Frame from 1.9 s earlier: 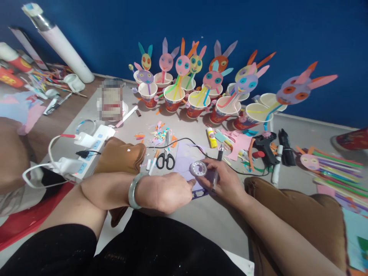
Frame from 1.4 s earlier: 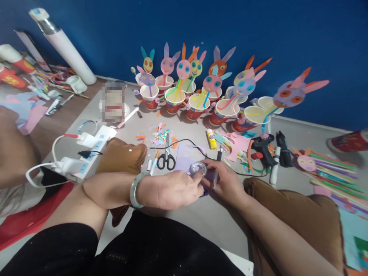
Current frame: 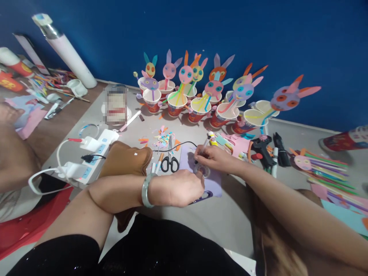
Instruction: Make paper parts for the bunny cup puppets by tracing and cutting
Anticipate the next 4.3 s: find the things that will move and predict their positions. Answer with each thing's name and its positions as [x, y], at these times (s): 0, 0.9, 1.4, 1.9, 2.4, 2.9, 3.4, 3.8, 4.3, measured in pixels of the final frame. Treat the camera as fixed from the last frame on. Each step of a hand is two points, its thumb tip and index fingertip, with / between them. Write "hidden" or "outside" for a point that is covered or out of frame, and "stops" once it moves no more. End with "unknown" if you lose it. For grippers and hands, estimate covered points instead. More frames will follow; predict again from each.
clear pen with black ends: [203, 150] [213, 159] [235, 179] [224, 199] [213, 212] [196, 200] [206, 210] [218, 209] [205, 207]
left hand: [189, 190]/[197, 184] [192, 191]/[197, 185] [191, 191]/[198, 183] [188, 190]/[205, 175] [185, 185]/[202, 173] [188, 184]/[202, 175] stops
right hand: [194, 157]/[197, 161] [206, 154]/[211, 162] [217, 171]/[219, 176] [211, 187]/[212, 191] [202, 192]/[199, 193] [196, 183]/[193, 187] [199, 190]/[198, 195] [211, 193]/[209, 201] [197, 190]/[196, 192]

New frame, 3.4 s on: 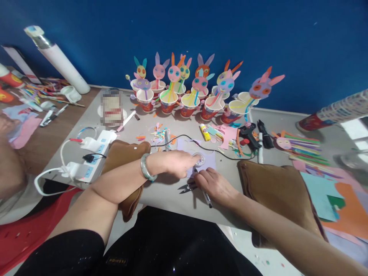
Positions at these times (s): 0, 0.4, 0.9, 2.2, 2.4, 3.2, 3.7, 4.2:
clear pen with black ends: [205, 193] [215, 191] [204, 191] [206, 186] [214, 185] [200, 185] stops
right hand: [197, 177]/[197, 181] [207, 177]/[207, 185] [195, 177]/[195, 180] [200, 174]/[198, 182] [203, 177]/[203, 181] [196, 173]/[195, 180] stops

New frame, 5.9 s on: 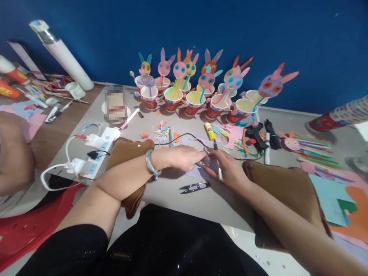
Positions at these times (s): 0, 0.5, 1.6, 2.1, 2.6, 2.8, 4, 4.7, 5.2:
clear pen with black ends: [219, 162] [245, 156] [263, 158] [232, 165] [233, 164] [233, 164] [257, 161] [232, 163] [230, 169]
small round clear plastic lid: [205, 159] [220, 152] [239, 147] [218, 162] [218, 163] [218, 163] [219, 163] [218, 163] [214, 170]
left hand: [192, 163]/[200, 161] [193, 144]/[201, 146] [190, 153]/[192, 155] [191, 153]/[192, 155] [191, 154]/[192, 156] [191, 154]/[192, 156] [207, 174]/[216, 165] [200, 169]/[199, 171] [188, 178]/[198, 173]
right hand: [205, 164]/[206, 155] [222, 156]/[231, 150] [236, 155]/[251, 146] [220, 170]/[220, 160] [219, 169]/[222, 159] [218, 170]/[222, 160] [241, 161]/[250, 151] [219, 169]/[220, 158] [216, 175]/[216, 163]

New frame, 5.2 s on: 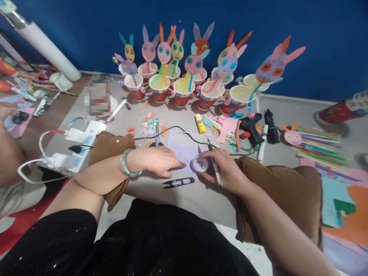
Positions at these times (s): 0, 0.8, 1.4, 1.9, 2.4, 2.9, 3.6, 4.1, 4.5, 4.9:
clear pen with black ends: [215, 164] [216, 164] [229, 163] [240, 157] [228, 161] [214, 165] [216, 163] [221, 163] stops
left hand: [171, 172]/[184, 167] [170, 173]/[184, 167] [170, 172]/[185, 166] [172, 172]/[185, 167] [172, 173]/[183, 168] [172, 173]/[184, 166] [170, 173]/[181, 168] [173, 171]/[181, 168] [196, 173]/[200, 169] [196, 174]/[200, 170]
right hand: [201, 170]/[201, 158] [204, 171]/[202, 159] [217, 164]/[216, 152] [224, 156]/[232, 151] [219, 169]/[221, 158] [206, 172]/[204, 162] [203, 171]/[206, 162] [219, 164]/[213, 158] stops

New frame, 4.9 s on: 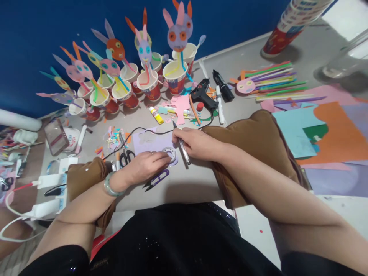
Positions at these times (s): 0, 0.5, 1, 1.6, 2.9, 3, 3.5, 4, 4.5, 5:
clear pen with black ends: [182, 145] [181, 145] [181, 145] [181, 145] [181, 143] [181, 144] [186, 143] [162, 128] [158, 140] [160, 140]
left hand: [166, 165]/[170, 159] [166, 164]/[170, 160] [166, 164]/[170, 161] [166, 165]/[170, 160] [167, 179]/[173, 160] [169, 180]/[173, 159] stops
right hand: [182, 144]/[175, 144] [180, 143]/[175, 144] [180, 143]/[174, 145] [182, 143]/[175, 145] [174, 145]/[173, 142] [174, 145]/[172, 142] [172, 141]/[168, 137] [154, 141]/[162, 140] [149, 145]/[156, 145] [153, 142]/[160, 143]

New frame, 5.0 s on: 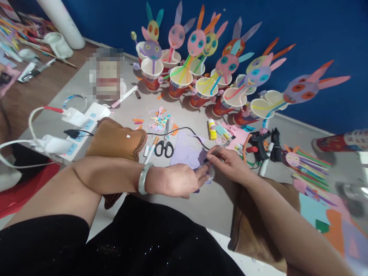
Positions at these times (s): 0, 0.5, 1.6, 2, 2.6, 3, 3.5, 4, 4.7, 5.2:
clear pen with black ends: [215, 157] [231, 159] [234, 202] [225, 207] [223, 210] [233, 200] [242, 165] [227, 152] [237, 163] [239, 193]
right hand: [207, 155]/[208, 158] [215, 159]/[216, 164] [219, 186]/[217, 189] [213, 190]/[214, 195] [210, 191]/[210, 195] [219, 187]/[217, 190] [226, 162]/[224, 168] [211, 156]/[211, 162] [220, 161]/[222, 168] [222, 181]/[220, 187]

